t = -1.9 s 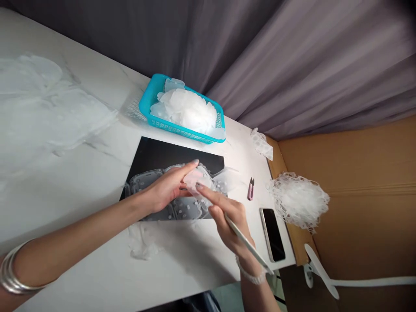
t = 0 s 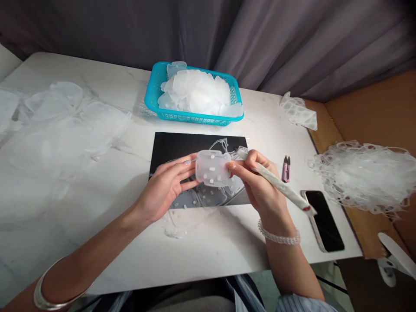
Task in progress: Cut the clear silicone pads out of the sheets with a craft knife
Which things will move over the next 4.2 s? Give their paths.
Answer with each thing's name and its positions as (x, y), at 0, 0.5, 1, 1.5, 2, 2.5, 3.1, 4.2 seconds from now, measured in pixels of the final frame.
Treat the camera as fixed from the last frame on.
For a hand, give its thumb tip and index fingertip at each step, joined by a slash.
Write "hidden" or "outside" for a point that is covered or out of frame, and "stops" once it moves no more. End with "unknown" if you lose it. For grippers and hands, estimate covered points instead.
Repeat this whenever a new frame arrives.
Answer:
white craft knife: (278, 184) (277, 182) (280, 180) (285, 173) (286, 187) (281, 185) (221, 176) (211, 185)
clear silicone pad sheet: (200, 192) (200, 192) (200, 192) (200, 192) (204, 179) stops
clear silicone pad: (213, 168) (205, 172) (198, 162) (203, 83) hidden hidden hidden hidden
clear silicone pad: hidden hidden hidden (201, 166) (201, 165) (205, 154) (201, 155) (199, 153)
clear silicone pad: hidden hidden hidden (173, 177) (175, 177) (182, 167) hidden hidden
left hand: (191, 160)/(201, 157) (192, 160)/(210, 160) (196, 162)/(204, 155) (204, 107)/(220, 78) (233, 194)/(241, 179) (248, 181)/(249, 173) (190, 179)/(195, 161) (189, 180)/(195, 163)
right hand: (229, 163)/(253, 172) (240, 155)/(257, 169) (256, 148)/(254, 161) (282, 144)/(257, 142) (269, 169)/(263, 163) (255, 161)/(249, 152) (201, 165)/(198, 165) (197, 167)/(189, 161)

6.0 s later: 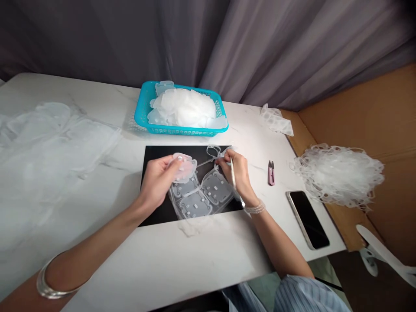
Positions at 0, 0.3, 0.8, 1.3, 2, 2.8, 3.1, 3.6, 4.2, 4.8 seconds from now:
white craft knife: (233, 176) (245, 174) (267, 195) (276, 185) (274, 189) (288, 190) (282, 185) (247, 154) (264, 160) (249, 165)
clear silicone pad sheet: (203, 191) (203, 190) (204, 188) (204, 188) (204, 188) (204, 188) (204, 188) (211, 186) (200, 184) (192, 185)
clear silicone pad: (184, 167) (185, 172) (192, 177) (206, 174) (193, 179) (181, 152) (191, 93) hidden hidden hidden
clear silicone pad: (185, 186) (185, 186) (185, 186) (185, 186) (185, 186) (185, 186) (185, 186) (187, 179) (179, 165) (169, 166)
left hand: (188, 158)/(190, 160) (185, 155)/(193, 156) (189, 160)/(201, 160) (190, 163)/(203, 159) (179, 157)/(208, 163) (184, 142)/(193, 133) (193, 99)/(196, 70) (181, 168)/(179, 165) (174, 154)/(176, 153) (165, 154)/(173, 146)
right hand: (220, 159)/(229, 165) (221, 155)/(238, 162) (213, 171)/(239, 177) (225, 162)/(250, 172) (232, 161)/(250, 173) (242, 158)/(257, 171) (249, 156)/(262, 169) (242, 150)/(249, 149) (253, 151)/(261, 152) (245, 157)/(251, 159)

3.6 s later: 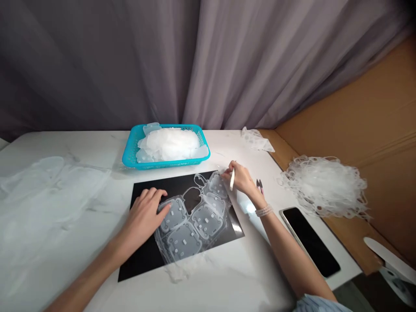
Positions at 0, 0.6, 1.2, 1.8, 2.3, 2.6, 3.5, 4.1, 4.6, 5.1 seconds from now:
white craft knife: (232, 179) (249, 181) (237, 189) (255, 199) (200, 231) (180, 245) (169, 273) (163, 266) (246, 198) (210, 213)
clear silicone pad sheet: (194, 220) (183, 220) (176, 221) (181, 218) (165, 229) (163, 224) (153, 227) (170, 220) (175, 227) (154, 243)
clear silicone pad: (173, 214) (164, 201) (153, 204) (163, 206) (158, 214) (157, 212) (153, 218) (159, 209) (206, 200) (156, 220)
left hand: (168, 202)/(167, 198) (161, 189)/(163, 188) (152, 190)/(160, 181) (175, 254)/(177, 249) (161, 249)/(162, 225) (155, 249)/(161, 227) (152, 251)/(158, 227) (153, 254)/(162, 235) (152, 252)/(162, 225) (149, 227)/(157, 230)
right hand: (227, 175)/(233, 173) (237, 174)/(245, 174) (231, 181)/(238, 182) (247, 190)/(255, 192) (175, 211)/(176, 203) (157, 227)/(156, 225) (155, 236)/(151, 244) (157, 231)/(146, 221) (225, 191)/(222, 185) (183, 209)/(181, 201)

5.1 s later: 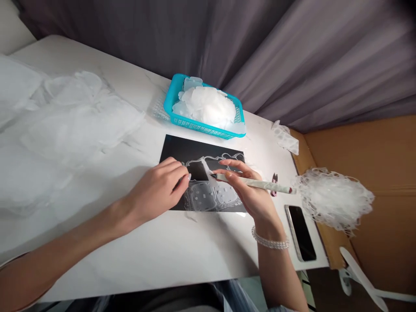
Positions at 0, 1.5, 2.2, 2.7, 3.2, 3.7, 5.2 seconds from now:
white craft knife: (255, 183) (250, 183) (240, 154) (241, 158) (238, 163) (234, 171) (275, 173)
clear silicone pad sheet: (209, 189) (217, 188) (221, 187) (225, 190) (216, 185) (216, 188) (228, 190)
clear silicone pad: (209, 171) (204, 169) (207, 173) (204, 176) (196, 176) (191, 166) (215, 158)
left hand: (190, 176)/(190, 181) (206, 168)/(207, 161) (205, 169)/(202, 179) (210, 171)/(206, 173) (194, 170)/(192, 171) (190, 147)/(193, 155) (211, 168)/(215, 166)
right hand: (227, 171)/(222, 164) (224, 164)/(238, 171) (224, 151)/(235, 152) (215, 159)/(231, 156) (224, 157)/(235, 160) (213, 174)/(225, 167) (238, 160)/(255, 168)

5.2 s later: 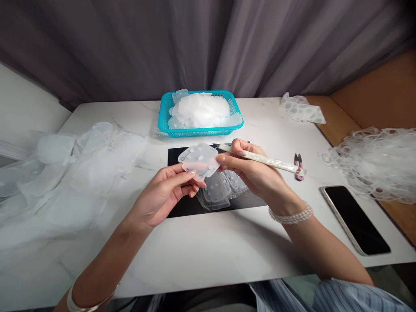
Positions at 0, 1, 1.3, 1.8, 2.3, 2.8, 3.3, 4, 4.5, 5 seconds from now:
white craft knife: (261, 159) (276, 174) (289, 160) (260, 163) (287, 110) (286, 139) (295, 173) (257, 187) (250, 200) (234, 200)
clear silicone pad sheet: (220, 188) (220, 188) (220, 188) (220, 188) (220, 188) (224, 178) (206, 186) (200, 172) (201, 173) (203, 171)
clear silicone pad: (199, 161) (199, 163) (199, 164) (205, 169) (250, 95) hidden hidden hidden hidden hidden
left hand: (197, 171)/(204, 168) (193, 154)/(207, 150) (188, 152)/(208, 150) (180, 149)/(215, 156) (191, 161)/(195, 154) (203, 177)/(210, 168) (159, 184)/(160, 186) (225, 187)/(231, 177) (226, 187)/(231, 174) (222, 188)/(229, 177)
right hand: (218, 157)/(243, 159) (228, 156)/(254, 169) (243, 138)/(263, 152) (218, 164)/(242, 162) (259, 92)/(275, 102) (265, 129)/(278, 136) (285, 156)/(268, 156) (237, 175)/(231, 173) (239, 188)/(228, 179) (230, 178)/(222, 168)

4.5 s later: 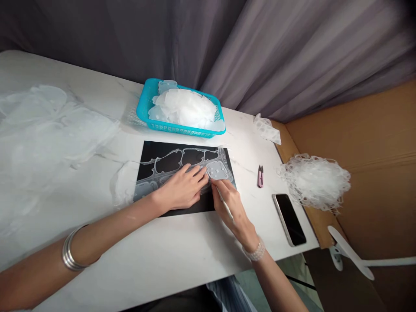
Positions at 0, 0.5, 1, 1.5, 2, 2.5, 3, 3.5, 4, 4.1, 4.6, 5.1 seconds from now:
white craft knife: (224, 203) (207, 202) (307, 197) (292, 192) (305, 208) (323, 233) (352, 247) (333, 236) (298, 235) (316, 234) (279, 204) (214, 110)
clear silicone pad sheet: (181, 172) (181, 170) (174, 173) (169, 176) stops
clear silicone pad: (218, 171) (218, 169) (268, 174) (261, 178) (261, 190) (251, 182) (247, 185) (250, 191) (235, 190) (229, 188) (226, 185) (207, 106)
left hand: (202, 188)/(207, 176) (198, 189)/(205, 178) (197, 188)/(209, 177) (241, 175)/(240, 172) (251, 185)/(250, 184) (241, 165)/(257, 176) (238, 175)/(249, 171) (240, 175)/(253, 176) (233, 173)/(247, 175) (228, 171)/(241, 172) (219, 164)/(229, 169) (207, 163)/(208, 160)
right hand: (215, 190)/(206, 181) (206, 180)/(200, 169) (293, 175)/(288, 174) (284, 182)/(274, 173) (296, 195)/(294, 187) (326, 198)/(263, 191) (310, 195)/(306, 217) (272, 195)/(298, 217) (260, 194)/(277, 217) (279, 190)/(289, 216) (245, 179)/(264, 193) (212, 95)/(218, 99)

